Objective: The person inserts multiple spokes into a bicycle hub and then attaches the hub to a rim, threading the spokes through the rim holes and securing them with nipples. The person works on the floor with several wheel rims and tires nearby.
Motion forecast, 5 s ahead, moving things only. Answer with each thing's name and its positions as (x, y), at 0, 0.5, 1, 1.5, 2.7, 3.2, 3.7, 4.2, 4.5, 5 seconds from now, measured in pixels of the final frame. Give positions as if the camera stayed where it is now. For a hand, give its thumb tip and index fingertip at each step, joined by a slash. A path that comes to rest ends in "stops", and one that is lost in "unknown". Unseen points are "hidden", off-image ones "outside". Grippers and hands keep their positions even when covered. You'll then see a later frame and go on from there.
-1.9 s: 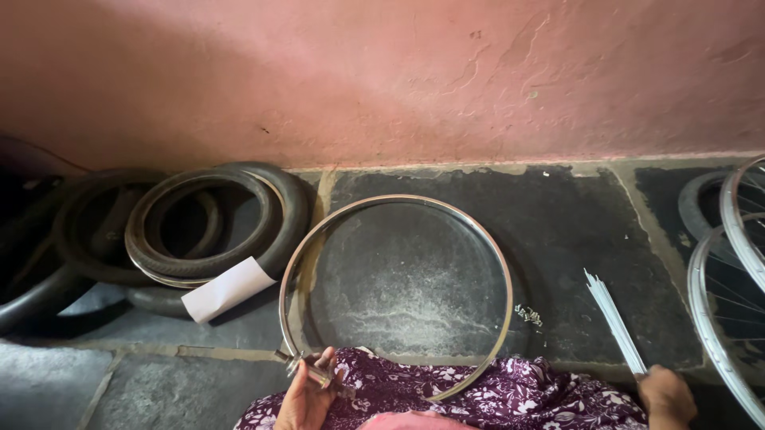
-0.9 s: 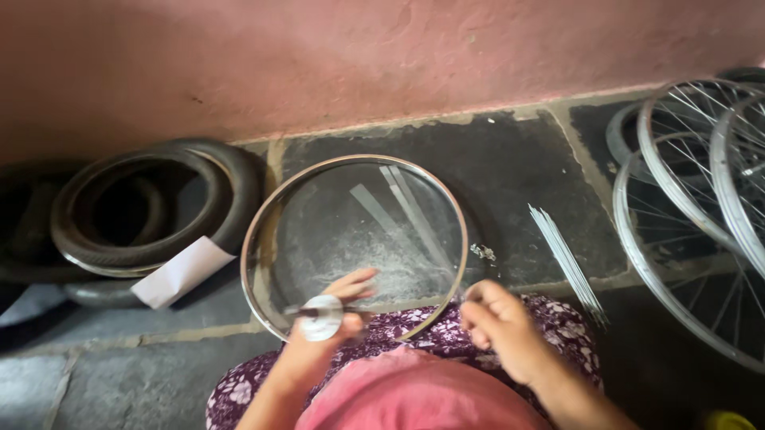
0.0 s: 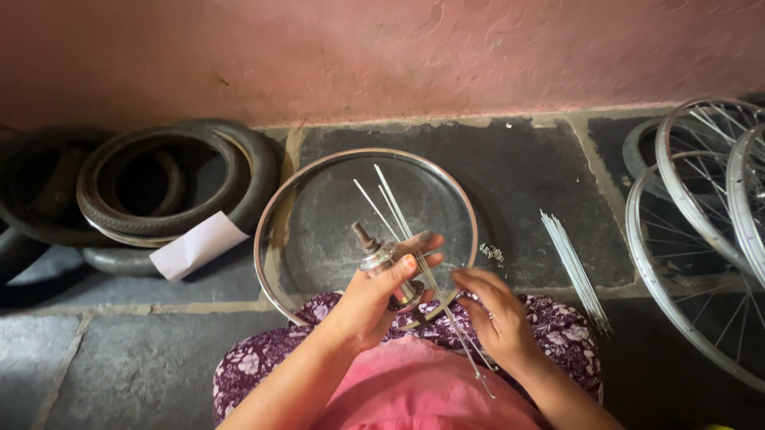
metal bicycle hub: (392, 275) (417, 272) (396, 258) (396, 266) (409, 283) (409, 282) (401, 278) (390, 277) stops
small bunch of steel spokes: (423, 272) (580, 295) (528, 315) (503, 334) (488, 330) (510, 277) (502, 259) (548, 281) (525, 296) (516, 287)
left hand: (410, 261)/(428, 238) (431, 265)/(444, 253) (417, 264)/(406, 242) (416, 266)/(398, 248) (412, 291)/(413, 269) (410, 292)/(414, 269) (405, 289)/(407, 267) (398, 285)/(396, 263) (400, 290)/(399, 267) (399, 293)/(401, 269)
right hand: (467, 301)/(461, 278) (560, 279)/(567, 274) (584, 335)/(623, 348) (534, 374)/(574, 369) (474, 322)/(476, 320) (489, 276)/(504, 265) (495, 261)/(501, 240) (543, 272)/(556, 260) (526, 287)/(530, 277) (513, 285)/(524, 269)

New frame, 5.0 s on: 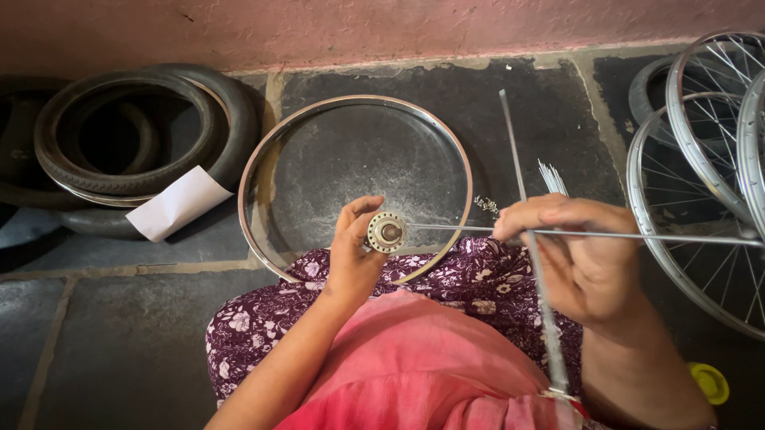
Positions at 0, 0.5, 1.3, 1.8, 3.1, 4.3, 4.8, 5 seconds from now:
metal bicycle hub: (386, 232) (385, 231) (381, 230) (384, 237) (340, 223) (398, 239) stops
small bunch of steel spokes: (532, 233) (538, 241) (562, 260) (485, 291) (535, 266) (604, 307) (598, 317) (588, 315)
left hand: (391, 245)/(393, 218) (388, 247)/(391, 215) (386, 244)/(385, 213) (391, 245)/(386, 218) (332, 208)/(352, 211) (417, 229)/(415, 190) (409, 218)/(401, 171) (407, 226)/(399, 179)
right hand: (527, 231)/(545, 210) (532, 237)/(552, 223) (554, 257)/(585, 241) (477, 294)/(494, 295) (533, 274)/(531, 260) (575, 397)/(572, 360) (552, 409)/(580, 393) (544, 424)/(560, 398)

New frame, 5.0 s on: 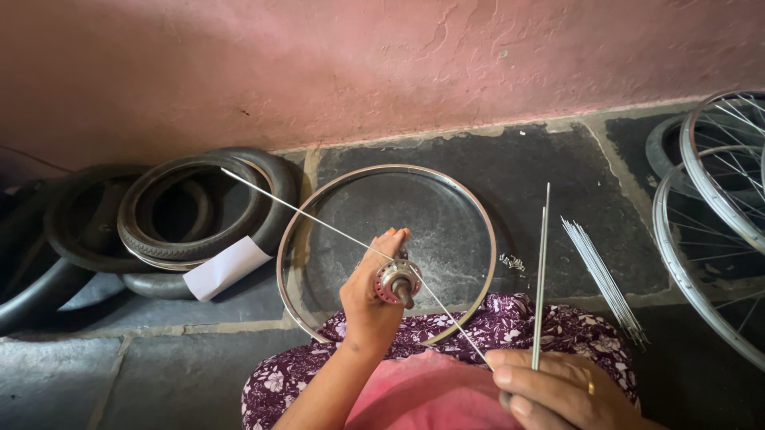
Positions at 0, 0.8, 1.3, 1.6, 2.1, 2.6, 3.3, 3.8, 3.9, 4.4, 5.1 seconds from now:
metal bicycle hub: (397, 282) (384, 266) (383, 268) (382, 272) (382, 275) (392, 279) (383, 275) (380, 274) (380, 274) (385, 277) (408, 268)
small bunch of steel spokes: (538, 331) (597, 254) (576, 300) (538, 309) (533, 312) (516, 313) (263, 259) (527, 288) (525, 292) (504, 279) (323, 269)
left hand: (408, 270)/(399, 235) (395, 270)/(376, 227) (400, 268)/(389, 249) (401, 270)/(377, 232) (395, 275)/(381, 252) (398, 287)/(389, 246) (388, 286)/(376, 241) (388, 283)/(373, 240) (389, 282)/(373, 240) (389, 285)/(378, 247) (401, 283)/(395, 250)
right hand: (514, 421)/(516, 392) (580, 255)/(588, 245) (586, 295)/(610, 287) (550, 313)/(568, 291) (527, 309)/(543, 287) (460, 300)/(462, 282) (496, 253)/(510, 232) (511, 280)/(519, 269) (521, 287)/(530, 274) (478, 276)/(478, 261) (453, 268)/(450, 224)

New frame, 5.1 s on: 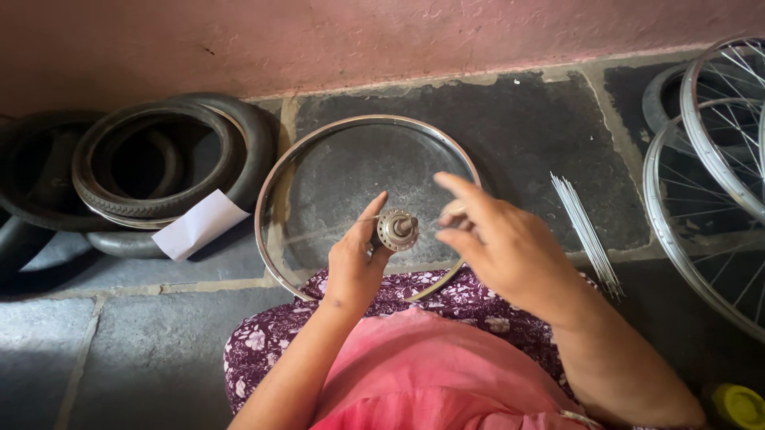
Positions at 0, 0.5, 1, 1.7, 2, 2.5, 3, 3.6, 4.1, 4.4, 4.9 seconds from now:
metal bicycle hub: (396, 231) (358, 210) (371, 237) (345, 244) (341, 246) (326, 253) (313, 256) (327, 259) (335, 260) (334, 258) (305, 238)
small bunch of steel spokes: (299, 233) (267, 232) (259, 229) (246, 224) (237, 237) (231, 271) (193, 288) (205, 291) (210, 289) (216, 283) (216, 247)
single steel spoke: hidden hidden hidden hidden (635, 228) (481, 246) (435, 339) (428, 341) (418, 331) (318, 207) hidden
single steel spoke: hidden hidden hidden (524, 243) (524, 243) (524, 243) (524, 243) (524, 243) (524, 243) (524, 243) (515, 228)
left hand: (388, 247)/(381, 211) (372, 235)/(361, 213) (374, 237)/(387, 226) (377, 252)/(372, 231) (374, 253)/(367, 223) (349, 252)/(331, 215) (333, 250)/(310, 219) (339, 252)/(327, 224) (347, 254)/(335, 226) (339, 255)/(334, 225) (323, 246)/(313, 213)
right hand: (448, 234)/(447, 182) (584, 240)/(596, 237) (609, 254)/(618, 255) (604, 271)/(612, 272) (637, 271)/(653, 258) (580, 387)/(566, 337) outside/(502, 423) (483, 428)/(477, 409) (460, 419)/(449, 381) (431, 270)/(422, 237) (525, 248)/(535, 232)

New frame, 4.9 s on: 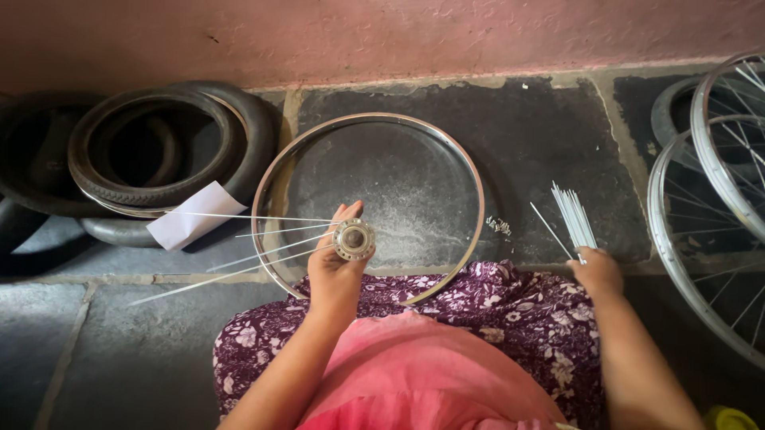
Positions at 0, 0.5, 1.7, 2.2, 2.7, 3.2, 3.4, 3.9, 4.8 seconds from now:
metal bicycle hub: (354, 239) (317, 232) (281, 301) (315, 293) (323, 269) (336, 265) (325, 266) (301, 273) (301, 286)
small bunch of steel spokes: (257, 245) (230, 227) (182, 296) (210, 277) (220, 253) (237, 249) (227, 256) (194, 283) (193, 287)
single steel spoke: (556, 236) (536, 214) (359, 396) (334, 272) hidden hidden hidden hidden hidden
single steel spoke: hidden hidden hidden hidden hidden hidden (566, 256) (581, 199) (475, 316)
left hand: (372, 249)/(364, 212) (334, 248)/(330, 205) (296, 306)/(289, 274) (313, 301)/(327, 274) (315, 280)/(333, 247) (329, 282)/(347, 246) (321, 286)/(336, 245) (299, 303)/(303, 251) (295, 308)/(308, 267)
right hand: (565, 257)/(575, 242) (557, 235)/(557, 235) (366, 379)/(367, 367) (343, 303)/(332, 255) (548, 287)/(571, 280) (573, 292)/(581, 290) (585, 291)/(594, 294) (651, 331)/(650, 326) (593, 358)/(596, 351)

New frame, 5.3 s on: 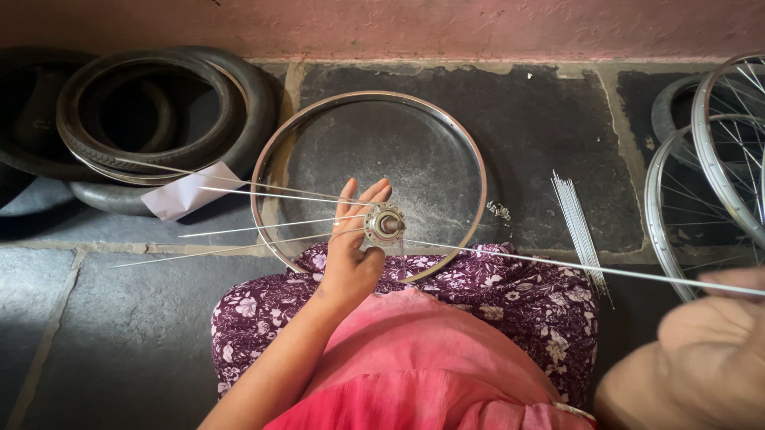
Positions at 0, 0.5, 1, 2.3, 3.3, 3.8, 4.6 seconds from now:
metal bicycle hub: (384, 223) (399, 210) (406, 173) (401, 187) (414, 193) (416, 171) (418, 175)
small bunch of steel spokes: (263, 215) (282, 201) (297, 196) (262, 237) (273, 226) (285, 213) (283, 238)
single steel spoke: (574, 265) (421, 232) hidden hidden hidden hidden hidden
single steel spoke: hidden hidden hidden (621, 215) (488, 123) hidden hidden
left hand: (371, 249)/(396, 200) (384, 244)/(410, 187) (403, 227)/(424, 166) (418, 217)/(408, 162) (394, 251)/(424, 172) (403, 230)/(425, 156) (425, 239)/(424, 153)
right hand: (738, 290)/(750, 278) (556, 178)/(574, 138) (619, 269)/(638, 268) outside (614, 72)/(638, 15) (595, 234)/(626, 217) (731, 254)/(730, 253)

